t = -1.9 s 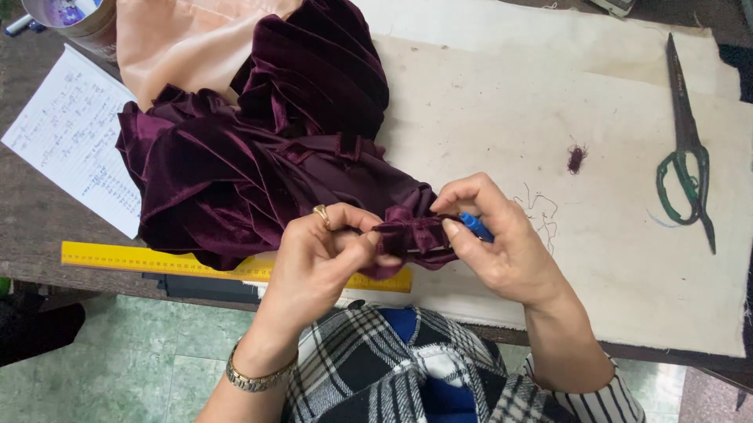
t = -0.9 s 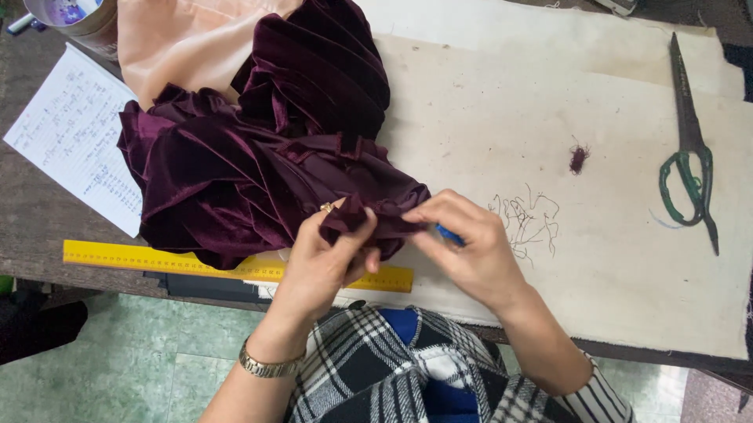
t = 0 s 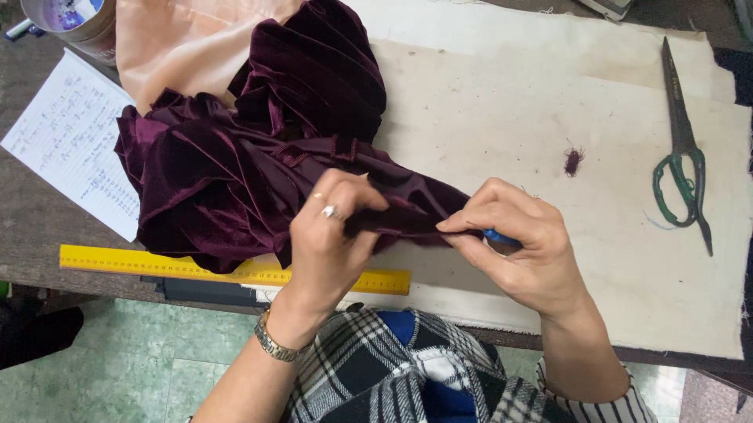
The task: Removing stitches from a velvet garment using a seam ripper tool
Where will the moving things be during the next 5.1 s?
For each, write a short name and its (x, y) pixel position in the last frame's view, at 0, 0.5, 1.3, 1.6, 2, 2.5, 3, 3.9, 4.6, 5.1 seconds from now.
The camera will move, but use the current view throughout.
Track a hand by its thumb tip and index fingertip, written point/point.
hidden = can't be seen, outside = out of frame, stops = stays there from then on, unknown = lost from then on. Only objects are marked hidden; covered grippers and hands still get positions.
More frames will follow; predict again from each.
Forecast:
blue-handled seam ripper: (497, 236) (470, 251) (463, 229) (460, 221) (444, 231) (446, 223) (519, 192) (470, 219) (533, 200) (520, 252)
left hand: (365, 216)/(377, 207) (362, 222)/(377, 241) (365, 223)/(380, 241) (375, 225)/(384, 244) (370, 227)/(376, 240) (357, 225)/(368, 234) (367, 204)/(364, 225) (377, 202)/(368, 223) (322, 204)/(320, 210) (333, 250)/(351, 218)
right hand: (446, 233)/(442, 226) (427, 241)/(408, 211) (450, 215)/(432, 200) (408, 244)/(402, 194) (399, 243)/(392, 232) (415, 219)/(420, 221) (492, 184)/(493, 182) (426, 211)/(424, 215) (520, 193)/(524, 191) (514, 251)/(508, 225)

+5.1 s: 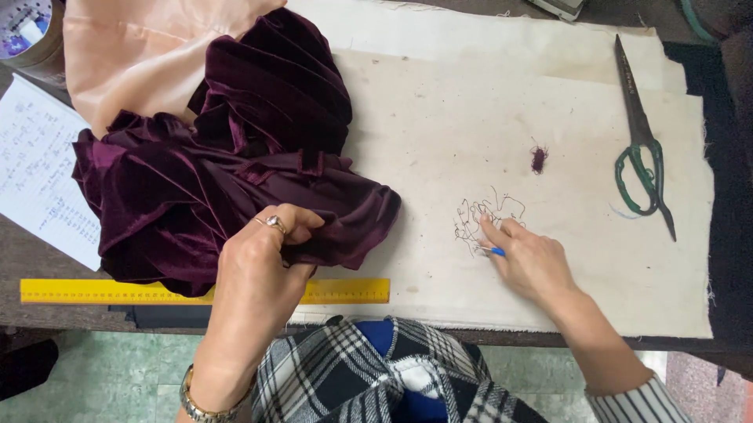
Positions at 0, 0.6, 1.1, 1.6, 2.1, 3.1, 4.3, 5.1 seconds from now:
blue-handled seam ripper: (495, 250) (400, 256) (437, 277) (423, 274) (434, 275) (420, 281) (436, 279) (403, 254)
left hand: (305, 265)/(320, 231) (337, 260)/(331, 248) (331, 234)/(299, 273) (344, 247)/(341, 277) (356, 259)/(351, 270) (341, 245)/(312, 283) (338, 244)/(299, 280) (349, 251)/(317, 288)
right hand: (489, 249)/(483, 224) (371, 251)/(358, 244) (394, 262)/(368, 237) (387, 264)/(367, 241) (391, 256)/(370, 245) (381, 268)/(368, 247) (394, 258)/(375, 248) (376, 253)/(382, 258)

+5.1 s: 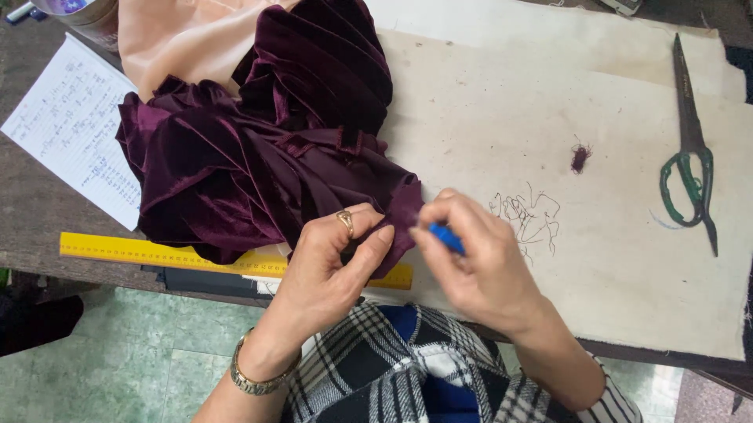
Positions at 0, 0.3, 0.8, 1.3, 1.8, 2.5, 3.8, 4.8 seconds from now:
blue-handled seam ripper: (444, 236) (531, 203) (450, 242) (524, 193) (442, 238) (439, 255) (581, 225) (457, 218)
left hand: (391, 228)/(357, 261) (379, 222)/(342, 256) (383, 225)/(353, 257) (374, 226)/(364, 250) (384, 229)/(370, 255) (388, 233)/(372, 258) (363, 224)/(382, 217) (378, 244)/(377, 232)
right hand: (415, 233)/(422, 238) (493, 189)/(495, 192) (420, 235)/(425, 231) (493, 175)/(500, 186) (393, 239)/(396, 225) (417, 246)/(411, 248) (558, 222)/(549, 228) (416, 230)/(418, 225)

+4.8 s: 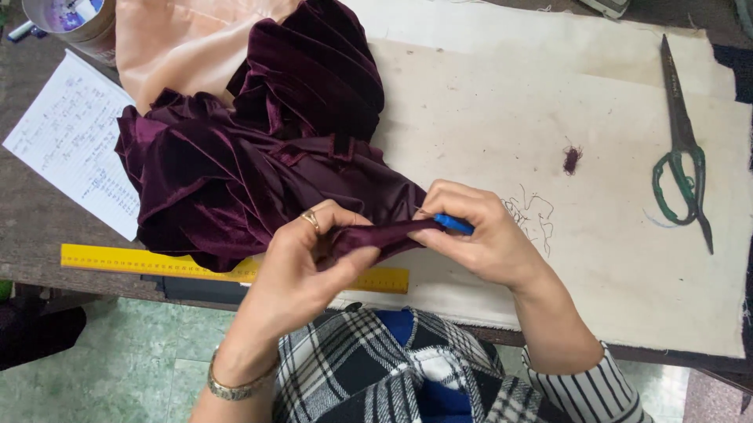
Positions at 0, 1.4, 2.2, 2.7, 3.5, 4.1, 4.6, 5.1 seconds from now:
blue-handled seam ripper: (449, 222) (422, 244) (418, 264) (443, 224) (445, 232) (454, 250) (433, 233) (454, 233)
left hand: (372, 250)/(371, 237) (366, 224)/(355, 240) (354, 222)/(345, 227) (366, 224)/(335, 229) (340, 216)/(332, 236) (353, 212)/(361, 228) (371, 226)/(368, 244) (357, 220)/(356, 236)
right hand: (410, 234)/(411, 230) (382, 247)/(385, 247) (375, 279)/(380, 281) (409, 216)/(393, 201) (409, 229)/(399, 216) (411, 252)/(411, 235) (385, 246)/(380, 223) (415, 237)/(417, 233)

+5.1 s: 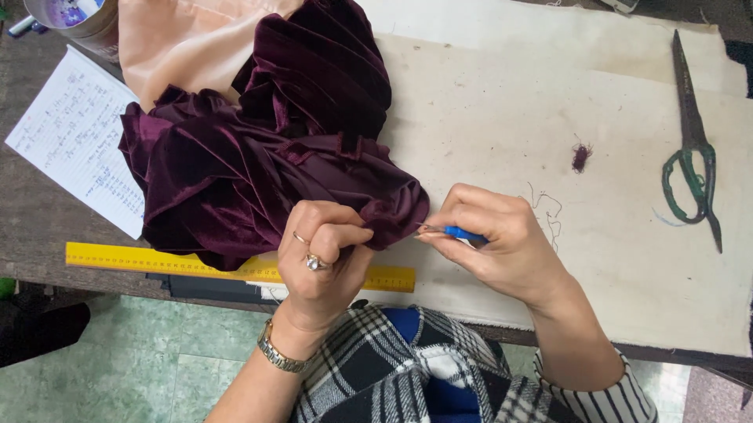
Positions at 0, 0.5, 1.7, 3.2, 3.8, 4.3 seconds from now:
blue-handled seam ripper: (460, 234) (434, 230) (538, 235) (457, 270) (469, 268) (453, 273)
left hand: (362, 220)/(361, 237) (350, 216)/(366, 225) (335, 239)/(351, 212) (363, 228)/(360, 276) (360, 227)/(358, 275) (368, 230)/(364, 276)
right hand: (420, 238)/(422, 234) (412, 229)/(416, 228) (507, 224)/(506, 237) (418, 254)/(399, 236) (421, 253)/(399, 233) (416, 262)/(396, 238)

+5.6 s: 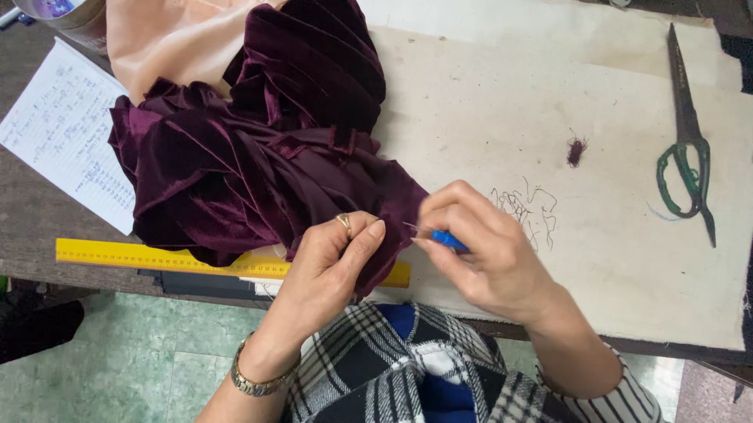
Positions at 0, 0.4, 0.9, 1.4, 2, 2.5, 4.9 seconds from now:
blue-handled seam ripper: (445, 239) (473, 195) (447, 239) (456, 233) (446, 237) (452, 240) hidden
left hand: (383, 223)/(354, 260) (329, 217)/(323, 253) (378, 223)/(352, 259) (373, 224)/(345, 257) (370, 229)/(380, 252) (375, 227)/(382, 250) (372, 257)/(366, 232)
right hand: (416, 238)/(422, 238) (469, 198)/(462, 198) (398, 260)/(401, 215) (418, 239)/(424, 236) (411, 243)/(406, 237) (426, 239)/(411, 237) unknown

